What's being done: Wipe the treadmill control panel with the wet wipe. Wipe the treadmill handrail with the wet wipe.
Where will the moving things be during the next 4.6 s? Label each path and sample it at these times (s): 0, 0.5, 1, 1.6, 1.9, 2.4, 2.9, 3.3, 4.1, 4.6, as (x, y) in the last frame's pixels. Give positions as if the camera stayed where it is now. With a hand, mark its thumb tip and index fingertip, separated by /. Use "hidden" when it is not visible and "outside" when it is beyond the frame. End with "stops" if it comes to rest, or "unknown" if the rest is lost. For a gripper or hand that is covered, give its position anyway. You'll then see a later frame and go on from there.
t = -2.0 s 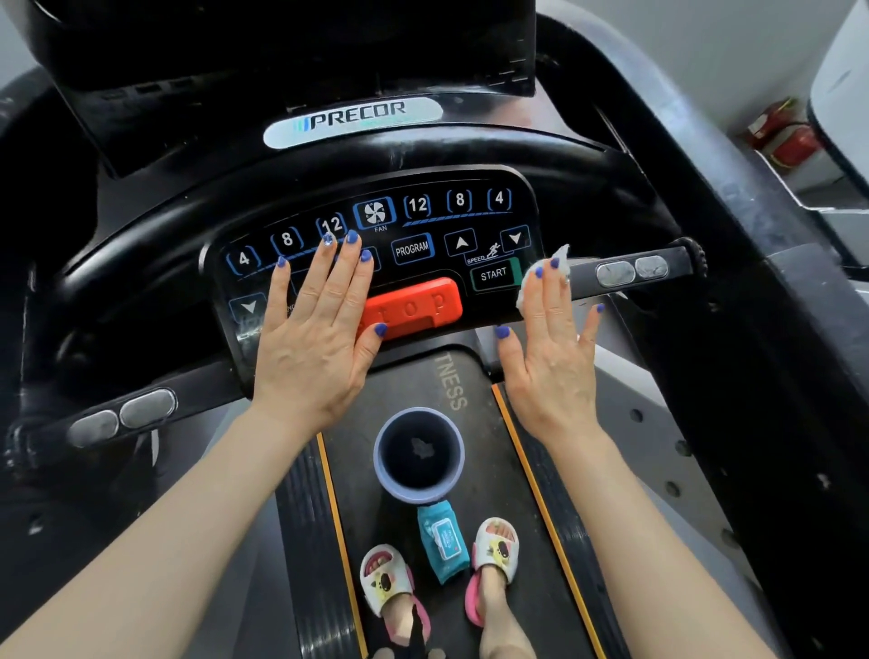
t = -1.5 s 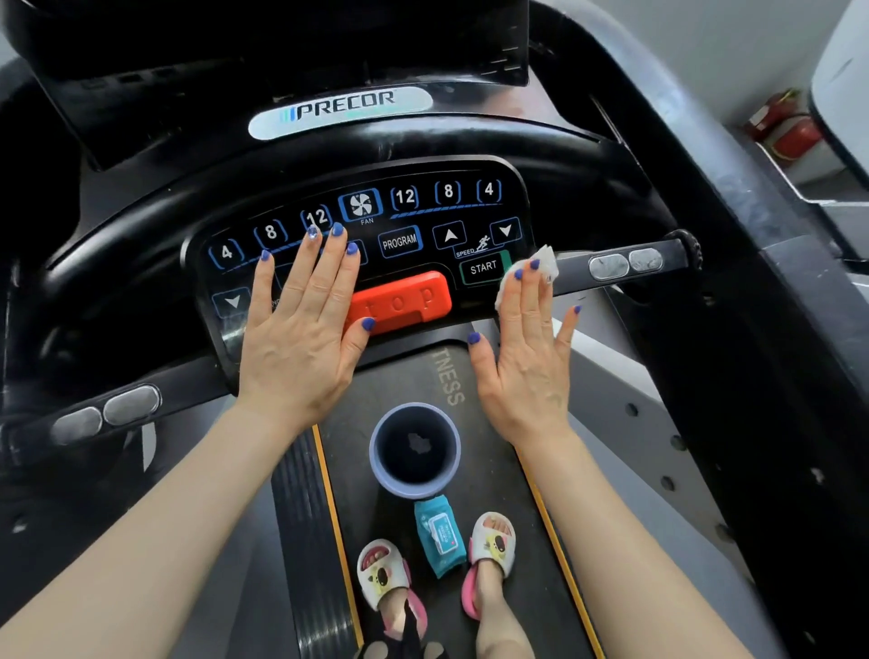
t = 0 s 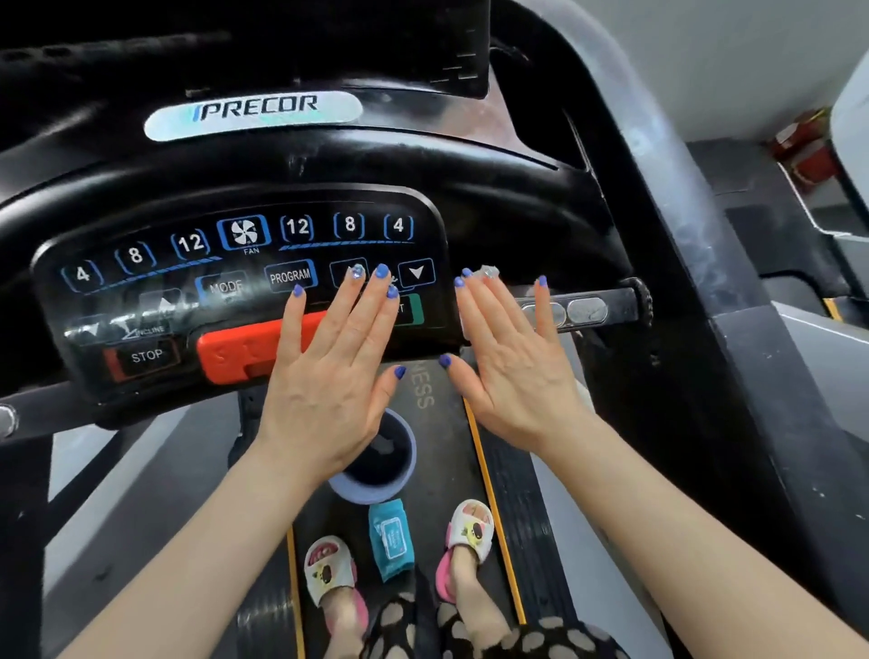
crumpled white wet wipe: (483, 285) (497, 299) (565, 309) (607, 290) (624, 300) (575, 298) (636, 286) (586, 172) (591, 91) outside
left hand: (390, 358)/(382, 286) (414, 359)/(415, 287) (425, 358)/(426, 286) (475, 366)/(491, 297) (470, 369)/(489, 299) (472, 372)/(490, 301) (480, 356)/(493, 285) (515, 261)/(513, 203) (496, 151)/(489, 123) (519, 118)/(515, 77)
right hand: (446, 351)/(464, 284) (453, 376)/(466, 298) (524, 381)/(550, 312) (557, 342)/(591, 282) (586, 364)/(612, 296) (566, 366)/(563, 298) (592, 333)/(627, 284) (587, 227)/(587, 180) (629, 106)/(608, 66) (536, 7)/outside

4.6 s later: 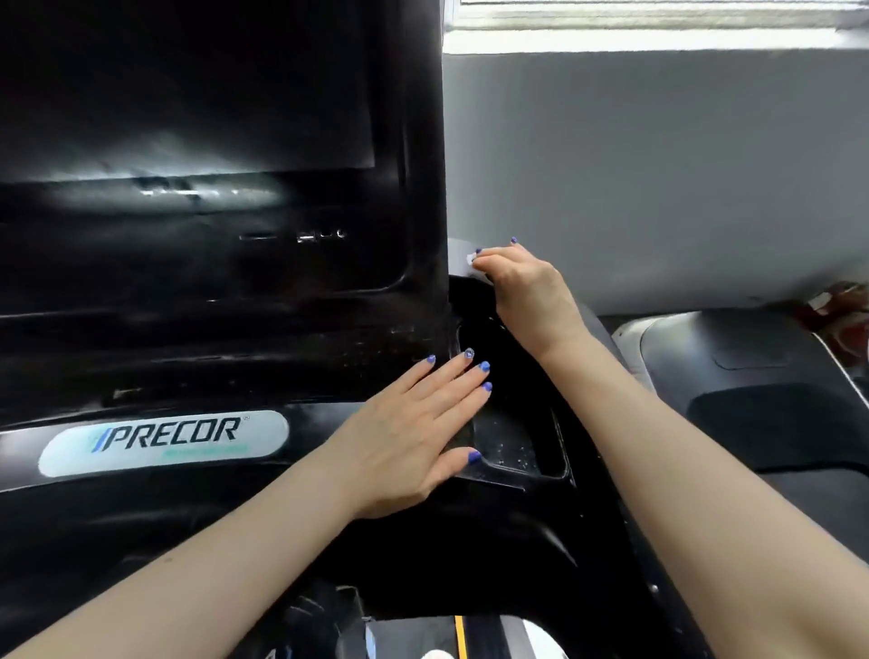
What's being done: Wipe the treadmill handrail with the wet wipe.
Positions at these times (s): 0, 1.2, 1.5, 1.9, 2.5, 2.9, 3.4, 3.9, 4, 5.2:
crumpled white wet wipe: (477, 262) (474, 244) (520, 280) (509, 253) (556, 286) (546, 259) (568, 278) (548, 310) (556, 335) (618, 372)
left hand: (473, 442)/(477, 380) (450, 454)/(452, 389) (450, 457)/(453, 391) (451, 456)/(453, 391) (451, 454)/(453, 389) (452, 455)/(456, 390) (451, 455)/(453, 393) (451, 458)/(452, 399) stops
right hand: (512, 286)/(480, 268) (497, 283)/(465, 241) (533, 338)/(510, 278) (511, 294)/(499, 253) (541, 325)/(545, 283) (520, 291)/(536, 257) (539, 304)/(558, 274) (523, 369)/(535, 316) (535, 399)/(545, 348) (585, 409)/(604, 372)

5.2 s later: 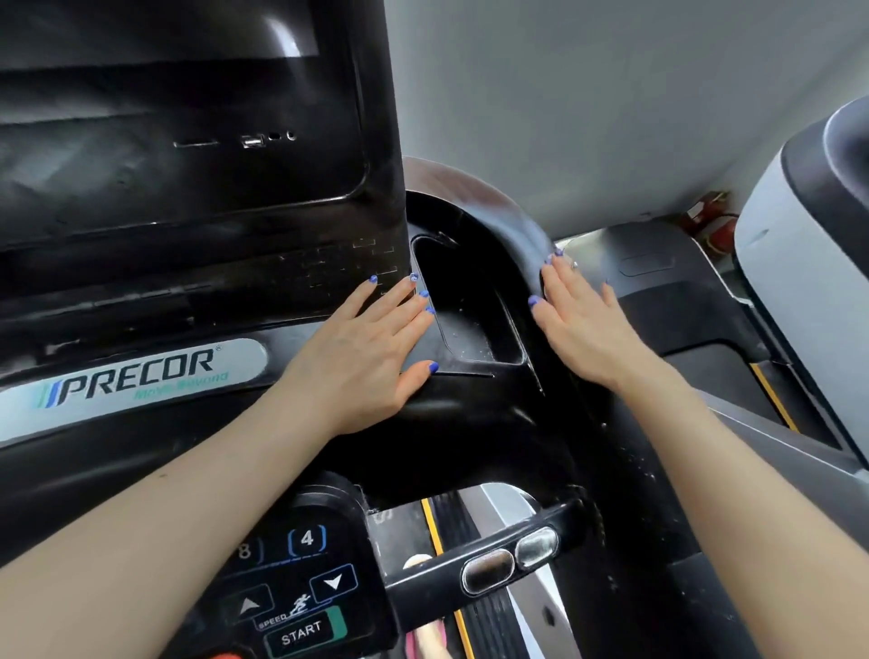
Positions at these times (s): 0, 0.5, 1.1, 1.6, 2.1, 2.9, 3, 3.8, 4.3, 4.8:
crumpled white wet wipe: (561, 264) (536, 254) (527, 305) (562, 252) (589, 330) (552, 332) (582, 361) (601, 310) (615, 375) (585, 414)
left hand: (432, 356)/(422, 308) (434, 356)/(426, 304) (431, 356)/(423, 307) (432, 357)/(424, 307) (447, 376)/(440, 330) (453, 378)/(459, 319) (454, 376)/(459, 318) (537, 369)/(557, 315) (528, 370)/(555, 315) (522, 363)/(556, 314)
right hand: (537, 299)/(547, 268) (518, 297)/(523, 255) (525, 363)/(530, 327) (552, 278)/(549, 260) (568, 386)/(570, 326) (539, 399)/(549, 357) (559, 434)/(569, 380) (593, 339)/(584, 304) (605, 441)/(594, 375) (567, 482)/(579, 431)

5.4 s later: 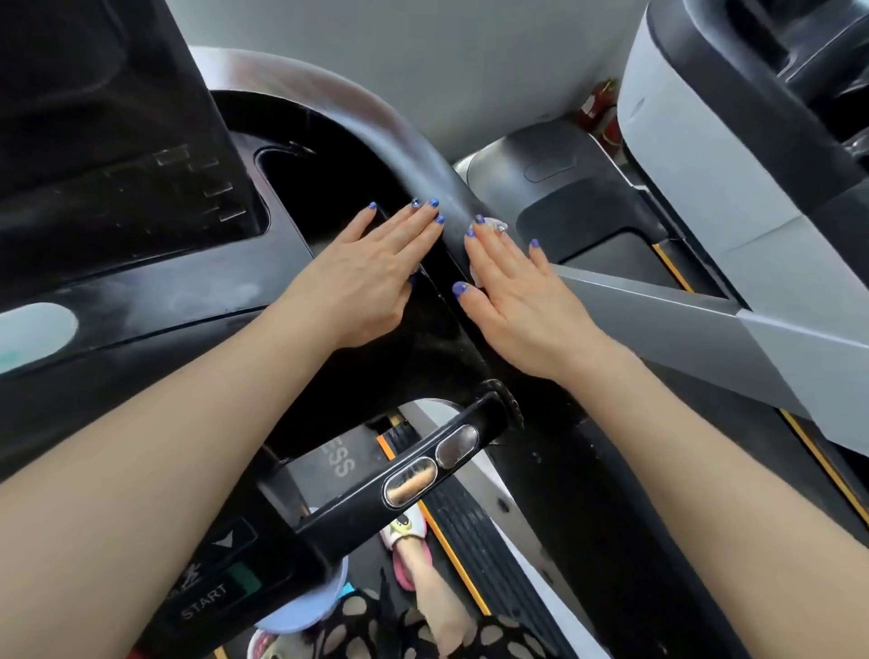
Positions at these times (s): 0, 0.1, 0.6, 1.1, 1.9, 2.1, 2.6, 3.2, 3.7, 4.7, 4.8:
crumpled white wet wipe: (489, 230) (498, 253) (492, 263) (485, 273) (549, 361) (543, 282) (590, 401) (523, 407) (574, 398) (594, 371) (601, 420)
left hand: (408, 273)/(436, 207) (408, 272)/(437, 208) (409, 275)/(435, 214) (416, 289)/(445, 229) (422, 300)/(461, 241) (421, 302)/(464, 246) (442, 306)/(470, 245) (436, 300)/(467, 243) (450, 331)/(485, 272) (482, 346)/(499, 281) (501, 363)/(520, 298)
right hand: (459, 285)/(470, 232) (475, 307)/(481, 250) (497, 244)/(486, 221) (476, 348)/(473, 291) (523, 451)/(528, 378) (522, 327)/(518, 282) (560, 490)/(568, 408) (524, 482)/(524, 416) (537, 475)/(556, 403) (567, 425)/(574, 350) (583, 498)/(580, 411)

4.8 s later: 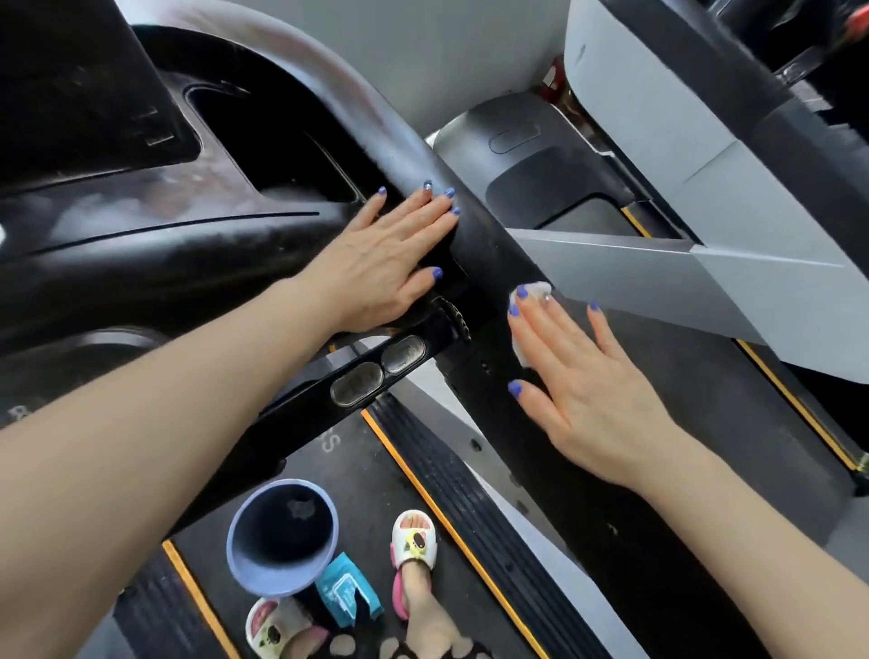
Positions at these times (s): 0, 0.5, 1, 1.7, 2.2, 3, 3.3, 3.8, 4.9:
crumpled white wet wipe: (530, 307) (494, 338) (551, 354) (577, 344) (594, 369) (582, 366) (539, 279) (501, 329) (477, 396)
left hand: (435, 267)/(452, 209) (426, 265)/(452, 204) (452, 299)/(463, 237) (464, 310)/(465, 239) (560, 382)/(581, 344) (474, 346)/(494, 282) (453, 352)/(474, 283) (422, 380)/(429, 314) (411, 390)/(433, 329)
right hand: (516, 379)/(512, 305) (504, 403)/(501, 340) (526, 421)/(535, 350) (568, 372)/(570, 304) (606, 376)/(588, 364) (565, 424)/(559, 377) (539, 315)/(534, 293) (542, 363)/(513, 344) (492, 459)/(482, 392)

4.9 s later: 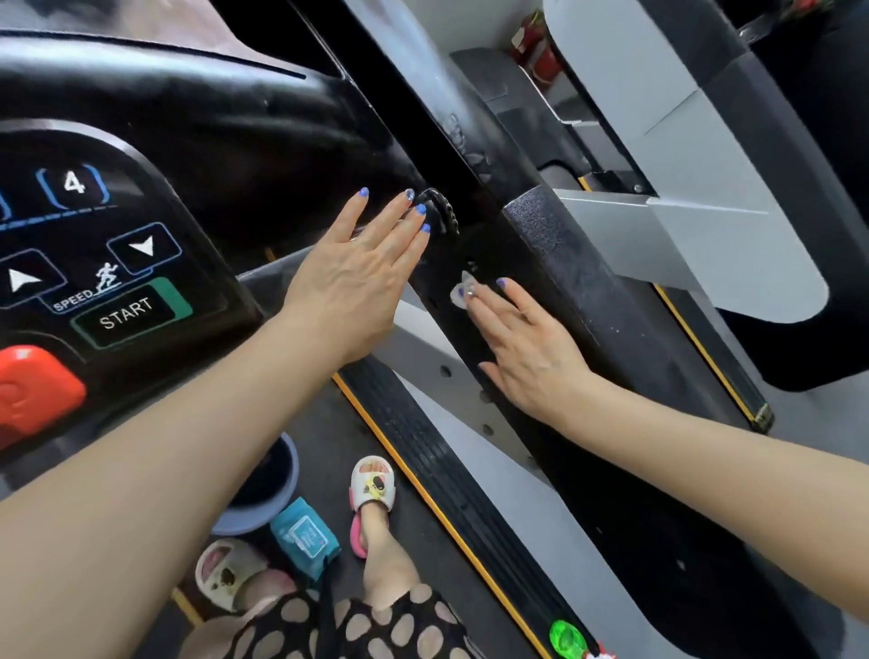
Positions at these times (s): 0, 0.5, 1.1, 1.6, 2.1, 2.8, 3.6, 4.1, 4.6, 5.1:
crumpled white wet wipe: (463, 294) (476, 324) (563, 241) (585, 275) (606, 306) (544, 402) (587, 421) (580, 450) (600, 455) (623, 471)
left hand: (402, 274)/(428, 211) (404, 280)/(433, 215) (453, 273)/(521, 195) (475, 289)/(517, 204) (492, 314)/(549, 232) (506, 309)/(562, 244) (530, 313)/(561, 243) (569, 356)/(585, 284) (561, 350)/(585, 286) (569, 360)/(583, 288)
right hand: (475, 355)/(468, 290) (487, 384)/(483, 328) (567, 285)/(558, 229) (588, 319)/(571, 244) (594, 353)/(600, 277) (538, 466)/(537, 400) (572, 479)/(587, 413) (565, 519)/(568, 459) (588, 518)/(601, 453) (609, 535)/(628, 473)

